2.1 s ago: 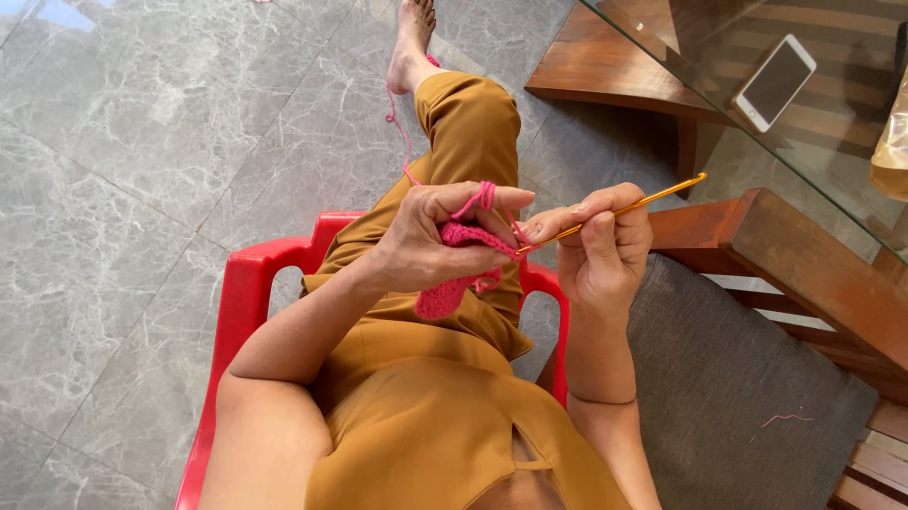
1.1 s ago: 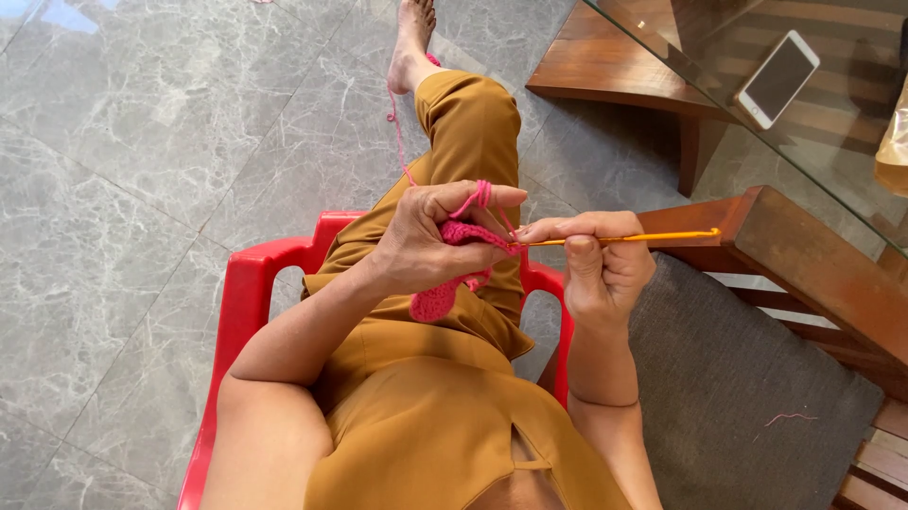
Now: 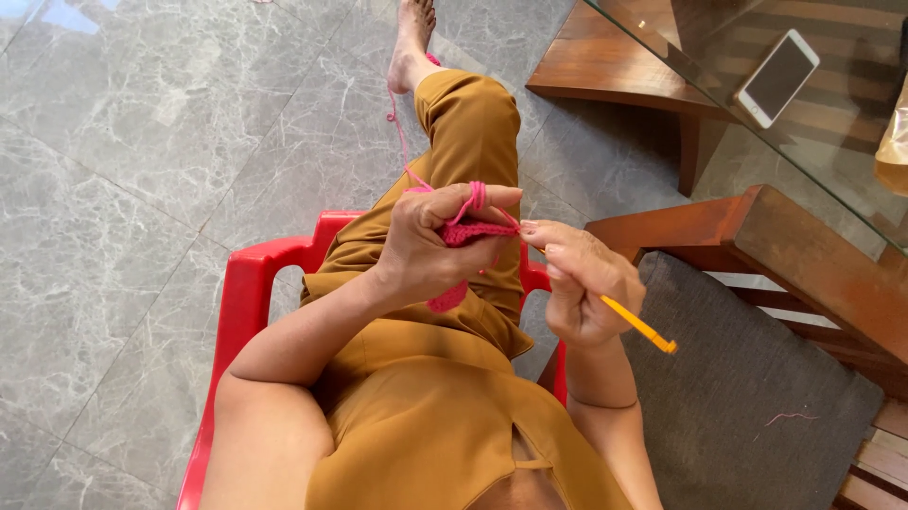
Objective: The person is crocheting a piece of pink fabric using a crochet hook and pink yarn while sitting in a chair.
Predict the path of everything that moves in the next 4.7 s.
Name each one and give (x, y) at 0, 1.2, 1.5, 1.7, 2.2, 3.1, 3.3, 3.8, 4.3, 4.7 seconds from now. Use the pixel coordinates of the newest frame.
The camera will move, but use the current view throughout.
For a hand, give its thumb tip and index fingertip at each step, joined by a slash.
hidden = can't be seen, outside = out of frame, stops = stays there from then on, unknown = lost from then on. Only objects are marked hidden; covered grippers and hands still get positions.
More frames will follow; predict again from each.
orange metal crochet hook: (593, 290) (618, 287) (622, 245) (601, 222) (575, 217) (581, 240) (582, 233) (575, 246) (576, 263) (623, 272)
pink crocheted fabric piece: (460, 255) (456, 270) (456, 270) (474, 272) (475, 252) (477, 250) (477, 253) (481, 259) (488, 273) (470, 273)
left hand: (511, 241)/(515, 198) (498, 257)/(512, 222) (505, 262)/(516, 240) (523, 255)/(520, 228) (522, 234)/(494, 122) (527, 241)/(510, 140) (526, 239)/(514, 144) (527, 233)/(504, 138) (525, 251)/(500, 125) (518, 269)/(521, 150)
right hand: (551, 271)/(546, 255) (602, 283)/(585, 270) (617, 248)/(592, 242) (608, 225)/(582, 222) (578, 220)/(566, 208) (556, 238)/(560, 230) (560, 236)/(564, 224) (551, 245)/(554, 237) (555, 261)/(556, 255) (610, 275)/(607, 262)

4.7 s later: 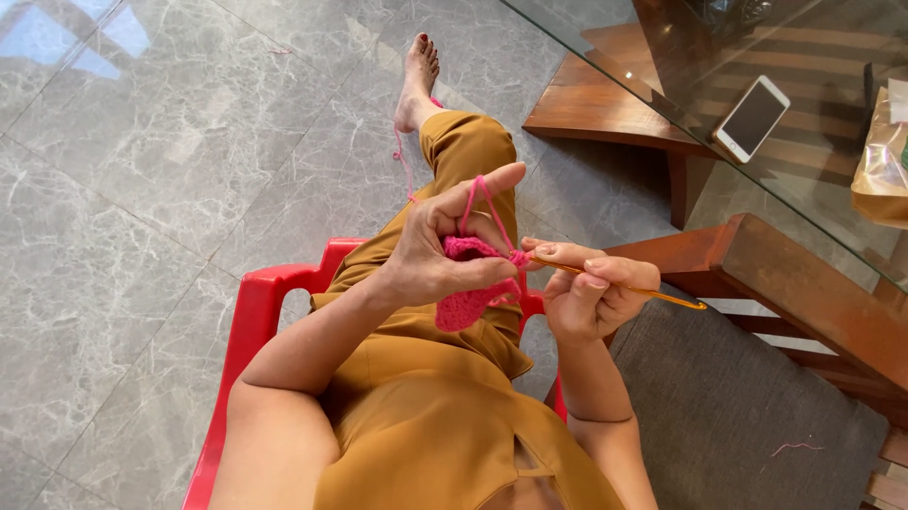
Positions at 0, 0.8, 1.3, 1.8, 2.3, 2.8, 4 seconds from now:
orange metal crochet hook: (610, 280) (614, 267) (608, 253) (577, 255) (571, 270) (612, 289) (591, 246)
pink crocheted fabric piece: (471, 283) (469, 285) (475, 293) (486, 262) (496, 294) (476, 282) (475, 311)
left hand: (515, 279)/(516, 173) (507, 263)/(524, 210) (506, 266)/(521, 225) (539, 266)/(529, 195) (526, 270)/(523, 184) (520, 267)/(528, 214) (510, 312)/(540, 275)
right hand: (598, 282)/(596, 272) (602, 268)/(598, 258) (601, 257)/(594, 249) (557, 254)/(559, 245) (560, 275)/(559, 265) (609, 295)/(601, 280) (599, 248)/(585, 247)

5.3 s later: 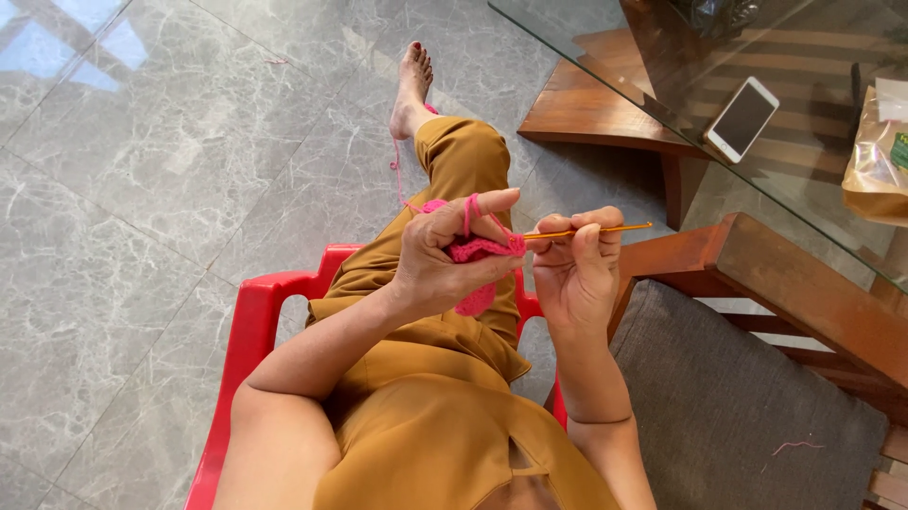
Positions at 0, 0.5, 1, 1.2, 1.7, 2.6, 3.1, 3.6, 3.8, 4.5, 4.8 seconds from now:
orange metal crochet hook: (575, 232) (582, 236) (591, 243) (592, 243) (593, 245) (600, 275) (604, 294) (608, 303) (605, 267) (573, 223) (577, 228)
pink crocheted fabric piece: (475, 259) (479, 263) (474, 262) (477, 265) (479, 272) (460, 314) (459, 329) (450, 334) (453, 315) (504, 270) (507, 267)
left hand: (523, 261)/(517, 197) (516, 251)/(510, 194) (515, 254)/(513, 197) (518, 255)/(515, 196) (519, 259)/(515, 199) (491, 293)/(523, 257) (491, 296)/(517, 266) (491, 306)/(504, 278) (500, 297)/(506, 271) (543, 249)/(525, 174) (541, 248)/(504, 156)
right hand: (596, 229)/(584, 227) (597, 235)/(586, 230) (601, 243)/(595, 234) (596, 243)/(591, 235) (584, 246)/(582, 237) (587, 280)/(585, 274) (584, 300)/(579, 295) (581, 305)/(575, 304) (589, 270)/(584, 267) (587, 224)/(577, 215) (582, 227)/(567, 219)

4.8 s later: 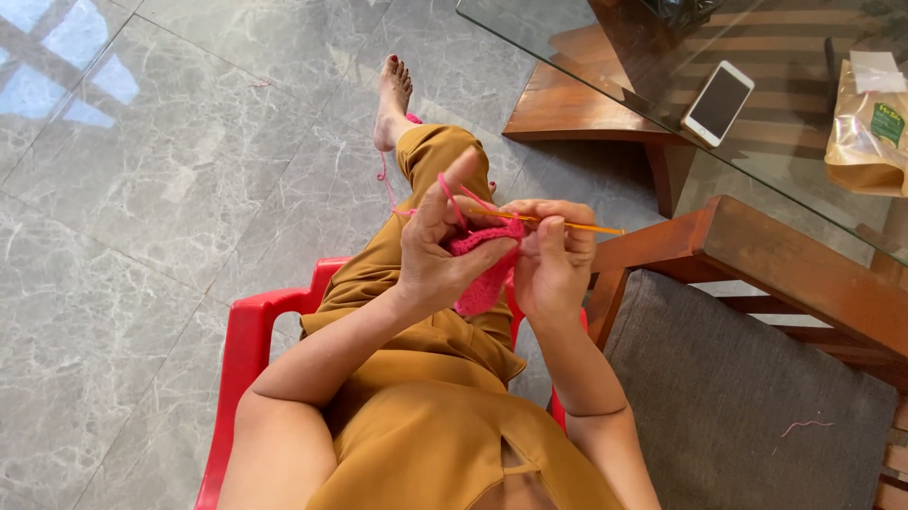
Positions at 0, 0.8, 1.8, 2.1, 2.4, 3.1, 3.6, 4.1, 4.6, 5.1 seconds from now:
orange metal crochet hook: (550, 222) (610, 217) (552, 221) (536, 222) (532, 225) (517, 227) (542, 218) (551, 228) (553, 239) (545, 263)
pink crocheted fabric piece: (485, 266) (541, 280) (473, 286) (471, 286) (469, 286) (482, 289) (492, 285) (470, 269) (446, 272) (448, 281)
left hand: (516, 245)/(470, 158) (401, 271)/(397, 273) (513, 257)/(447, 139) (493, 254)/(441, 146) (488, 252)/(436, 142) (451, 239)/(445, 234) (473, 302)/(438, 167) (463, 230)/(454, 154) (498, 266)/(445, 140) (491, 250)/(436, 140)
right hand: (555, 221)/(541, 215) (629, 212)/(612, 214) (557, 212)/(546, 214) (546, 213)/(520, 222) (539, 215)/(515, 222) (515, 215)/(491, 227) (547, 208)/(523, 220) (561, 221)/(533, 222) (563, 234)/(534, 233) (529, 260)/(506, 246)

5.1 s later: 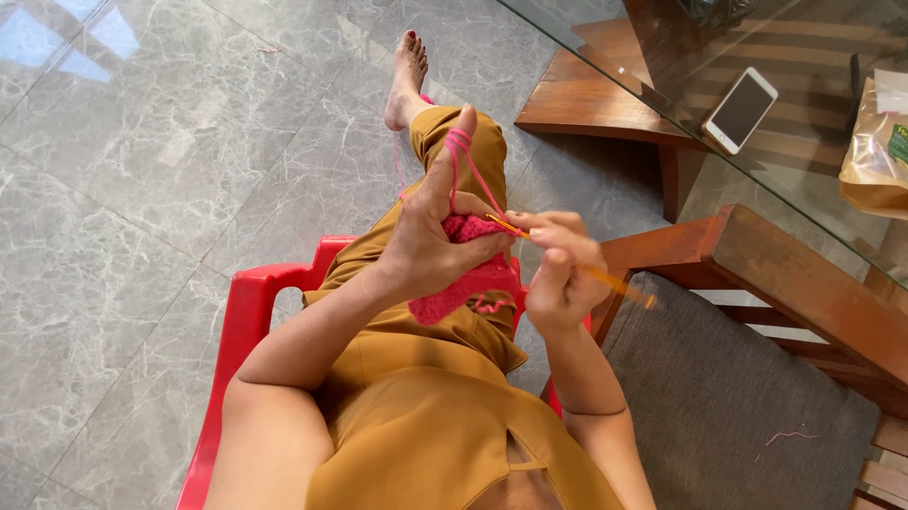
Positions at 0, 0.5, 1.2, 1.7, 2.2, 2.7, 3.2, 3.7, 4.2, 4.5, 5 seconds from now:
orange metal crochet hook: (567, 258) (583, 244) (608, 239) (609, 272) (547, 283) (612, 301) (595, 261) (562, 278) (620, 305) (604, 342) (616, 283)
pink crocheted fabric piece: (465, 269) (480, 287) (456, 281) (459, 280) (487, 275) (468, 280) (501, 279) (492, 281) (480, 289) (474, 297) (481, 300)
left hand: (510, 241)/(465, 122) (527, 272)/(499, 135) (503, 270)/(508, 175) (499, 260)/(506, 164) (534, 253)/(509, 148) (512, 256)/(524, 176) (540, 260)/(532, 174) (538, 256)/(523, 160) (526, 276)/(539, 196) (520, 280)/(545, 209) (529, 295)/(544, 241)
right hand: (552, 254)/(528, 238) (603, 253)/(568, 244) (614, 240)/(579, 247) (589, 272)/(564, 264) (527, 284)/(534, 262) (611, 312)/(587, 287) (590, 265)/(575, 250) (548, 281)/(548, 265) (620, 312)/(601, 291) (591, 340)/(593, 311) (624, 289)/(597, 274)

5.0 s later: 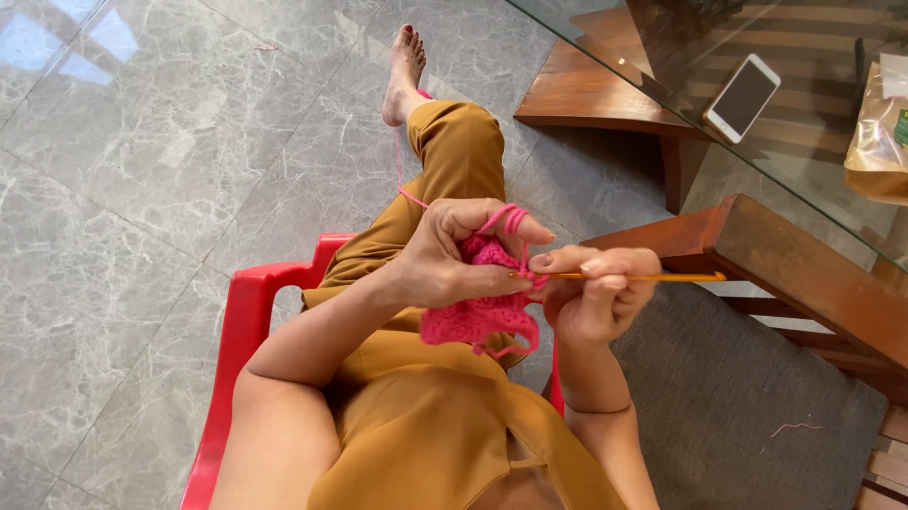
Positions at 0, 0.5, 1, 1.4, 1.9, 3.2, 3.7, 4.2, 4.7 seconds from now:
orange metal crochet hook: (617, 276) (588, 274) (561, 276) (593, 288) (610, 314) (583, 241) (559, 272) (602, 269) (609, 327)
pink crocheted fabric piece: (480, 296) (499, 287) (485, 290) (473, 290) (459, 292) (506, 264) (499, 279) (485, 293) (472, 311)
left hand: (528, 290)/(543, 235) (538, 268)/(492, 132) (527, 260)/(496, 133) (515, 264)/(485, 122) (512, 277)/(511, 134) (542, 270)/(510, 152) (544, 253)/(506, 145) (521, 268)/(494, 136) (524, 286)/(534, 164)
right hand: (625, 282)/(597, 268) (579, 278)/(572, 263) (546, 287)/(546, 278) (582, 298)/(582, 279) (592, 329)/(585, 308) (582, 247)/(573, 238) (537, 266)/(544, 270) (599, 278)/(595, 263) (589, 327)/(586, 317)

